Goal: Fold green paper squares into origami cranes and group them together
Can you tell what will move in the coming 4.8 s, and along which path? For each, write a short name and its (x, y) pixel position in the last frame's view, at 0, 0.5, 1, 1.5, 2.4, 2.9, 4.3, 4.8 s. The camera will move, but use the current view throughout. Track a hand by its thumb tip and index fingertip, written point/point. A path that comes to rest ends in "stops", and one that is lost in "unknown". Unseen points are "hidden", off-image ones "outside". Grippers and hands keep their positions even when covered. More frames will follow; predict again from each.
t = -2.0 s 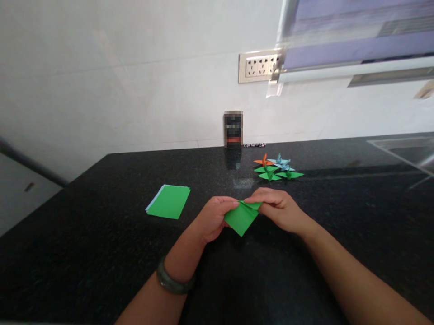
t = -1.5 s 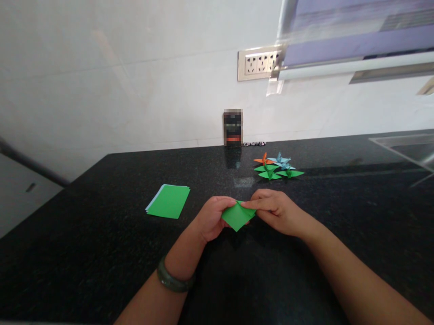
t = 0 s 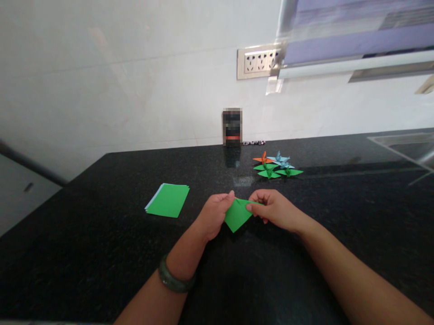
folded green origami paper: (238, 213) (239, 217) (239, 218) (238, 219) (238, 212) (239, 214) (239, 195) (242, 206)
left hand: (239, 192)/(239, 208) (245, 202)/(241, 210) (245, 203)/(241, 210) (243, 203)/(240, 209) (242, 200)/(239, 203) (242, 201)/(241, 206) (239, 194)/(241, 199) (239, 196)/(239, 202)
right hand: (246, 207)/(250, 210) (244, 210)/(249, 211) (245, 211)/(249, 212) (244, 206)/(246, 210) (254, 200)/(256, 207) (245, 205)/(248, 213) (250, 192)/(250, 188) (249, 197)/(241, 195)

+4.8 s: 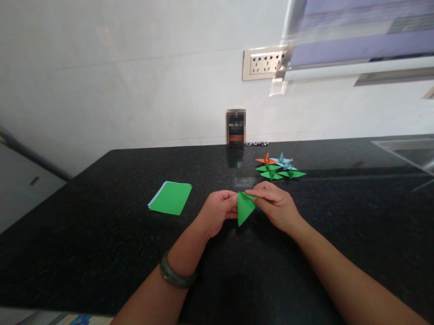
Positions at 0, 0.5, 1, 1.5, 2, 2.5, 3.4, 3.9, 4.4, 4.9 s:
folded green origami paper: (245, 206) (241, 210) (240, 214) (239, 212) (241, 213) (241, 213) (241, 215) (242, 215) (242, 207) (245, 207)
right hand: (252, 197)/(244, 194) (252, 208)/(242, 209) (252, 211)/(240, 211) (243, 206)/(250, 212) (245, 211)/(254, 213) (245, 212)/(255, 213) (246, 213)/(254, 213) (246, 208)/(249, 212) (263, 202)/(259, 206) (243, 203)/(249, 207)

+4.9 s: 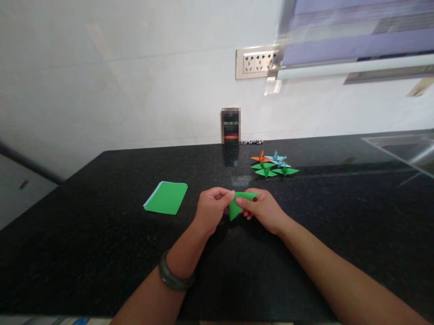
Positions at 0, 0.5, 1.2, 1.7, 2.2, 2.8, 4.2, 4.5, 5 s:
folded green origami paper: (237, 204) (237, 203) (233, 197) (249, 202) (246, 206) (240, 196) (242, 199) (242, 198) (243, 196)
left hand: (236, 193)/(234, 198) (235, 192)/(231, 200) (229, 189)/(231, 196) (242, 193)/(243, 200) (241, 196)/(246, 204) (234, 188)/(237, 193) (241, 195)/(236, 201) (234, 188)/(237, 205) (246, 198)/(243, 206)
right hand: (235, 200)/(242, 204) (245, 185)/(249, 201) (233, 203)/(236, 202) (242, 200)/(242, 197) (249, 203)/(241, 201) (246, 189)/(242, 191) (243, 193)/(246, 204) (245, 192)/(248, 204) (245, 191)/(248, 199)

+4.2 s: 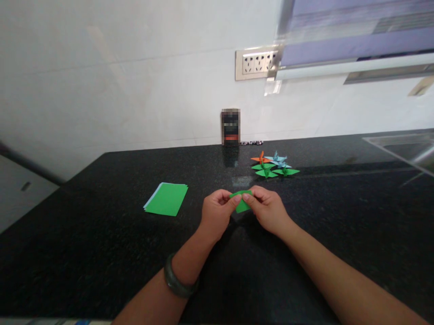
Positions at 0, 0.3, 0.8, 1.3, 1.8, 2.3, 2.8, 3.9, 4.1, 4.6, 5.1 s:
folded green origami paper: (241, 200) (242, 199) (243, 196) (242, 192) (243, 194) (246, 195) (245, 190) (246, 192) (247, 192) (247, 192) (244, 197)
left hand: (241, 196)/(236, 202) (234, 189)/(237, 206) (245, 199)/(243, 207) (241, 196)/(239, 203) (244, 198)/(243, 200) (244, 200)/(239, 204) (240, 193)/(242, 198) (240, 194)/(243, 199) (240, 193)/(243, 199) (238, 193)/(244, 199) (242, 197)/(236, 184)
right hand: (243, 194)/(246, 206) (245, 193)/(248, 205) (245, 192)/(248, 200) (250, 185)/(251, 192) (247, 190)/(249, 191) (247, 190)/(249, 191) (249, 186)/(246, 188) (249, 186)/(246, 187) (250, 185)/(246, 186) (249, 186)/(246, 186) (248, 190)/(241, 190)

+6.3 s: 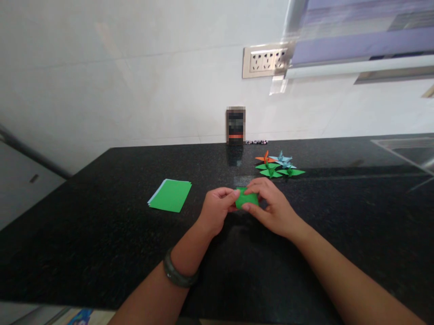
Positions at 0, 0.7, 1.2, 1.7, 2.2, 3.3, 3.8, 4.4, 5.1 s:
folded green origami paper: (246, 198) (241, 194) (240, 189) (243, 189) (247, 187) (245, 189) (243, 188) (243, 191) (242, 192)
left hand: (243, 192)/(240, 198) (238, 189)/(237, 190) (238, 191)/(235, 186) (236, 189)/(241, 188) (237, 189)/(245, 187) (246, 193)/(246, 189) (244, 193)/(245, 189) (243, 193)/(242, 191) (241, 189)/(241, 192)
right hand: (245, 205)/(244, 198) (242, 206)/(238, 201) (244, 200)/(241, 196) (246, 197)/(244, 199) (252, 194)/(251, 198) (249, 194)/(249, 199) (248, 194)/(249, 197) (244, 196)/(251, 202) (241, 197)/(249, 206)

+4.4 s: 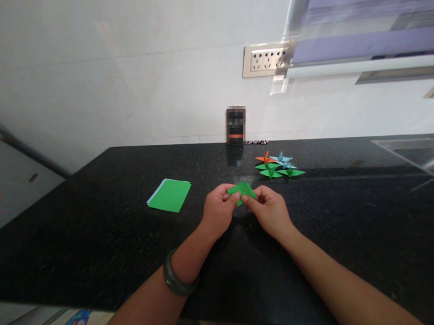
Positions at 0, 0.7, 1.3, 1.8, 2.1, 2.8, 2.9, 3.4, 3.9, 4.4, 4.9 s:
folded green origami paper: (242, 191) (241, 192) (239, 197) (240, 197) (241, 199) (241, 201) (240, 201) (240, 203) (240, 203) (240, 204) (239, 200)
left hand: (242, 193)/(241, 191) (240, 189)/(240, 192) (234, 185)/(236, 197) (236, 185)/(240, 194) (238, 188)/(243, 195) (240, 190)/(242, 196) (240, 190)/(241, 196) (240, 191)/(241, 196) (239, 191)/(241, 196) (245, 196)/(243, 197) (232, 183)/(237, 190)
right hand: (243, 197)/(250, 203) (240, 198)/(249, 207) (240, 200)/(246, 196) (246, 197)/(247, 198) (251, 195)/(244, 192) (246, 202)/(242, 204) (245, 203)/(241, 205) (242, 204)/(237, 206) (239, 202)/(246, 202) stops

